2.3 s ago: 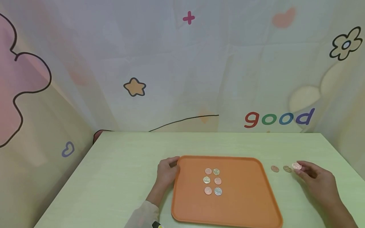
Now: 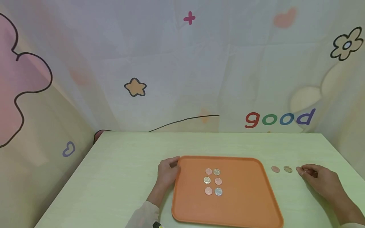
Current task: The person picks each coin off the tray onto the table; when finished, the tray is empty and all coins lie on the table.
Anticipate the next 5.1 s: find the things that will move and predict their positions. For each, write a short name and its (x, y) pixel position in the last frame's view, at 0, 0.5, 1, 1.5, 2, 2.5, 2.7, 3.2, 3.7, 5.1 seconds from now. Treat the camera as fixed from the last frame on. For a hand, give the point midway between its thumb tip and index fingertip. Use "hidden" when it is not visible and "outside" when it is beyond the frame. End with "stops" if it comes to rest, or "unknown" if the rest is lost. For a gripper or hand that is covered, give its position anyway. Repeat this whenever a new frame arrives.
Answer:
right hand: (294, 164) (298, 167) (293, 166) (276, 166) (256, 167) (236, 175) (229, 178) (219, 184) (216, 186) (217, 188)

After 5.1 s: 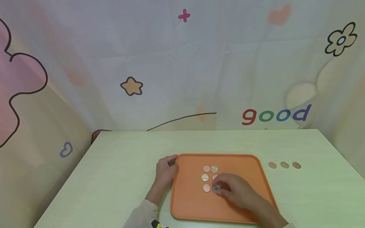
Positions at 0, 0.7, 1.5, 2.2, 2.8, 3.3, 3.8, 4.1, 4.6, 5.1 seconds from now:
silver coin: (216, 189) (217, 190) (222, 185) (245, 176) (268, 170) (280, 172) (279, 175) (278, 175) (276, 174) (275, 173)
right hand: (214, 185) (214, 187) (218, 181) (240, 172) (261, 165) (274, 167) (273, 171) stops

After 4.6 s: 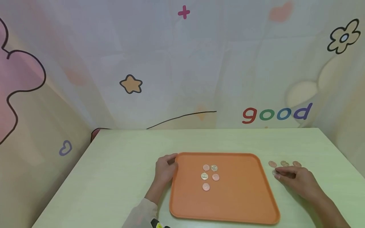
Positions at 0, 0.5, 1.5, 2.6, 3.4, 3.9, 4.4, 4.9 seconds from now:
right hand: (271, 169) (271, 169) (271, 169) (252, 161) (224, 169) (215, 173) stops

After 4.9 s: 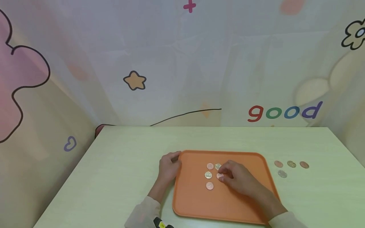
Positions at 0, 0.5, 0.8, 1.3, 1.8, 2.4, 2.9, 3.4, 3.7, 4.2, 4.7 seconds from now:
copper coin: (220, 176) (220, 176) (219, 177) (219, 177) (220, 177) (224, 170) (227, 166) (240, 164) (254, 163) (276, 164) (294, 168)
right hand: (218, 172) (217, 172) (216, 173) (216, 174) (217, 174) (220, 167) (224, 163) (238, 160) (250, 158) (270, 161) (287, 164)

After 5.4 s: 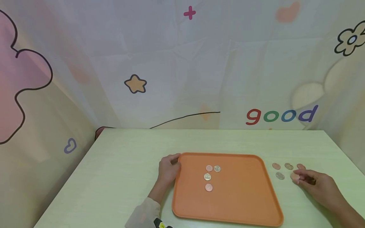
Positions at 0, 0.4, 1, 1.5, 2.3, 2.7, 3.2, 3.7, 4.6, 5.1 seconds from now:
right hand: (289, 172) (288, 172) (287, 172) (287, 171) (283, 174) (267, 168) (243, 165) (226, 165) (217, 165) (217, 165)

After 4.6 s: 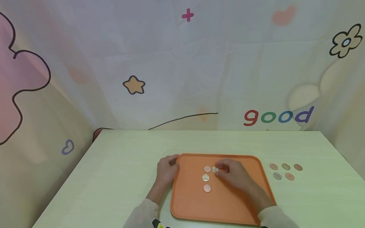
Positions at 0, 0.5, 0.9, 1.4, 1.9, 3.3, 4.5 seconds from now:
gold coin: (215, 169) (215, 169) (215, 169) (215, 170) (215, 171) (224, 168) (234, 164)
right hand: (215, 166) (215, 166) (215, 167) (215, 167) (213, 167) (221, 165) (231, 160)

